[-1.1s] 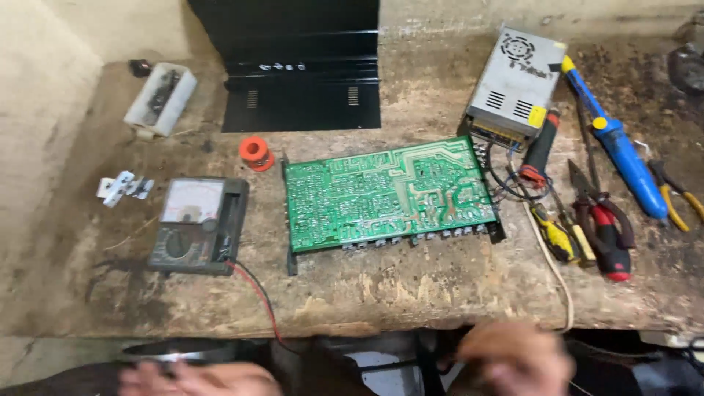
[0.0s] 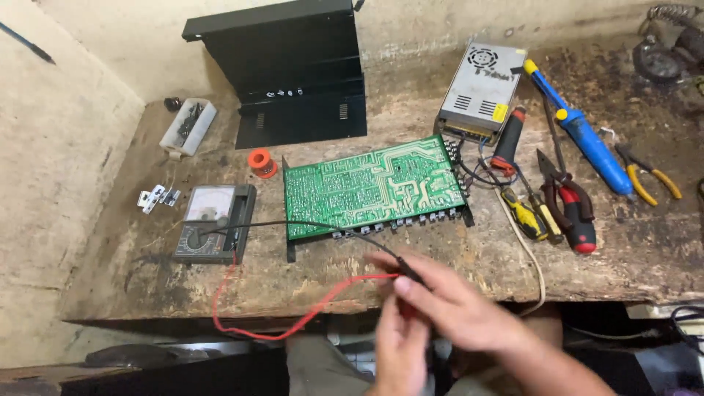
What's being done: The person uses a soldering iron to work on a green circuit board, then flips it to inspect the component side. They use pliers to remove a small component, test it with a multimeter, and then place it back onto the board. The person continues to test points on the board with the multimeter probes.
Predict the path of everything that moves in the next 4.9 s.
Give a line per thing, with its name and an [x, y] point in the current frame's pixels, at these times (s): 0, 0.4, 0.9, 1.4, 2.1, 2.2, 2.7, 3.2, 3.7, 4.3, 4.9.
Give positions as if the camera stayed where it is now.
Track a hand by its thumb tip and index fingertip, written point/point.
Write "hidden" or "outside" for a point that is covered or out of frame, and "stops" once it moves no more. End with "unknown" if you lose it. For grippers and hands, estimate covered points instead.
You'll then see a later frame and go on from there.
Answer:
red multimeter probe: [400, 299] [301, 279] [343, 166] [360, 173] [362, 177] [361, 179] [361, 178] [364, 177] [363, 178] [365, 178] [363, 172]
black multimeter probe: [414, 275] [416, 130] [406, 161] [404, 161] [407, 162] [407, 165] [405, 166] [404, 165] [406, 165] [406, 164] [411, 167]
left hand: [427, 312]/[412, 289] [295, 268]/[339, 263] [362, 162]/[360, 156] [372, 175]/[372, 171] [376, 179]/[376, 175] [377, 178]/[376, 175] [377, 179]/[376, 178] [378, 178]/[377, 177] [376, 178]/[374, 177] [378, 178]/[374, 176] [374, 170]/[374, 169]
right hand: [403, 278]/[376, 258] [399, 130]/[412, 146] [395, 161]/[396, 162] [395, 161]/[395, 164] [396, 163]/[393, 165] [398, 163]/[394, 166] [400, 163]/[397, 166] stops

